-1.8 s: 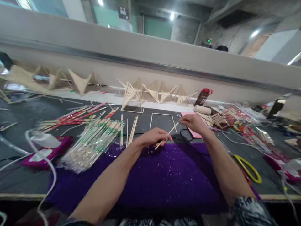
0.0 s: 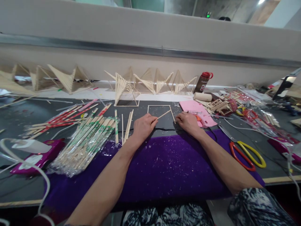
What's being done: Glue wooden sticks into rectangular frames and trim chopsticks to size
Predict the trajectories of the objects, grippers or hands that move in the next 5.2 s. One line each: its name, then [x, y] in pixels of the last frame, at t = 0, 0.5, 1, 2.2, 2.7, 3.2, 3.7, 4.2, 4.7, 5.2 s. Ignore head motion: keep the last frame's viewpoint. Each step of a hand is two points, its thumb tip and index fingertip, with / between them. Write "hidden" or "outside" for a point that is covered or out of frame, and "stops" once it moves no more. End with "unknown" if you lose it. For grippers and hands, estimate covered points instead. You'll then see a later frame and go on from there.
thin wooden stick: [160, 117] [153, 116] [148, 120] [162, 123] [164, 117] [165, 116] [168, 113] [166, 116] stops
left hand: [158, 121]/[158, 120] [153, 120]/[151, 121] [148, 122]/[144, 126] [160, 126]/[159, 125] [141, 123]/[141, 121] [148, 123]/[146, 124] [160, 136]/[159, 136] [167, 151]/[166, 149] [165, 141]/[164, 139] [168, 136]/[167, 136]
right hand: [178, 119]/[177, 119] [175, 120]/[176, 121] [177, 119]/[176, 120] [173, 124]/[170, 124] [178, 118]/[176, 120] [179, 117]/[177, 119] [182, 115]/[179, 117] [180, 117]/[177, 118] stops

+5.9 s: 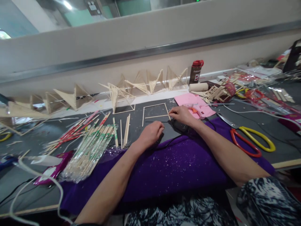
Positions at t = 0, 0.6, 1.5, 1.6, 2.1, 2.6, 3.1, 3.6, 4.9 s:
thin wooden stick: [157, 116] [159, 117] [162, 112] [160, 115] [157, 118] [157, 119] [158, 118] [152, 115] [151, 119]
pink hot glue gun: [194, 108] [194, 108] [194, 108] [194, 108] [193, 107] [195, 106] [196, 98] [186, 93] [179, 100]
left hand: [164, 128]/[164, 129] [175, 88]/[172, 91] [160, 114]/[159, 115] [158, 116]/[157, 118] [155, 119]/[156, 120] [157, 121]/[157, 121] [157, 120]/[158, 119] [151, 117]/[151, 116] [153, 120]/[154, 118]
right hand: [171, 114]/[169, 116] [169, 115]/[167, 117] [169, 112]/[169, 112] [170, 112]/[173, 113] [194, 104]/[200, 107] [195, 107]/[200, 111] [195, 102]/[196, 104] [185, 102]/[182, 100] [178, 105]/[182, 112]

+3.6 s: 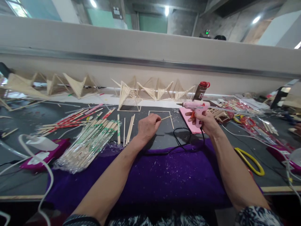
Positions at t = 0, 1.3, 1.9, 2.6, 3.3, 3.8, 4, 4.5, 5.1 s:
thin wooden stick: [161, 120] [159, 124] [160, 124] [160, 123] [161, 124] [149, 111] stops
pink hot glue gun: [196, 107] [188, 112] [188, 112] [188, 112] [188, 112] [183, 114] stops
left hand: [160, 121]/[160, 121] [161, 125]/[161, 124] [161, 125]/[162, 124] [162, 124]/[162, 124] [164, 125]/[165, 124] [148, 108]/[150, 107] [142, 106]/[144, 105] [143, 109]/[145, 106] [143, 109]/[144, 106]
right hand: [196, 115]/[191, 112] [187, 117]/[189, 124] [187, 117]/[189, 124] [187, 116]/[189, 124] [188, 116]/[188, 122] [184, 118]/[181, 125] [183, 119]/[179, 125] [183, 118]/[185, 127] [182, 119]/[185, 129]

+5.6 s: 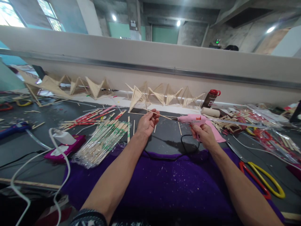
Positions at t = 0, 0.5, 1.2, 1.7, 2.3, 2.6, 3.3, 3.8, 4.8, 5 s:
thin wooden stick: [159, 114] [161, 116] [163, 118] [164, 118] [168, 118] [169, 119] [170, 131] stops
pink hot glue gun: [193, 120] [193, 120] [197, 119] [210, 121] [204, 126] stops
right hand: [193, 125]/[195, 135] [193, 125]/[194, 135] [199, 121]/[193, 127] [209, 124]/[208, 124] [209, 124]/[211, 126] [195, 127]/[194, 127] [190, 131]/[189, 131] [188, 132]/[186, 133] [185, 134]/[183, 135] [185, 134]/[183, 135]

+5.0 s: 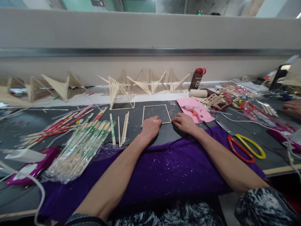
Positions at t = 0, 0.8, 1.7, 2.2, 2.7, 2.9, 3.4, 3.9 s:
left hand: [160, 123]/[159, 126] [160, 124]/[160, 126] [160, 125]/[160, 127] [141, 118]/[142, 118] [138, 123]/[141, 121] stops

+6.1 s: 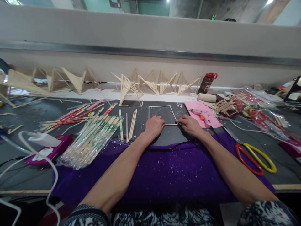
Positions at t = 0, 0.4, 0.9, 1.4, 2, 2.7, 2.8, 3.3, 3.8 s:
left hand: [165, 124]/[163, 126] [165, 123]/[162, 126] [165, 124]/[162, 125] [164, 124]/[162, 125] [165, 123]/[162, 125] [157, 118]/[158, 118] [149, 117]/[151, 117] [148, 127]/[151, 123] [148, 125]/[151, 124]

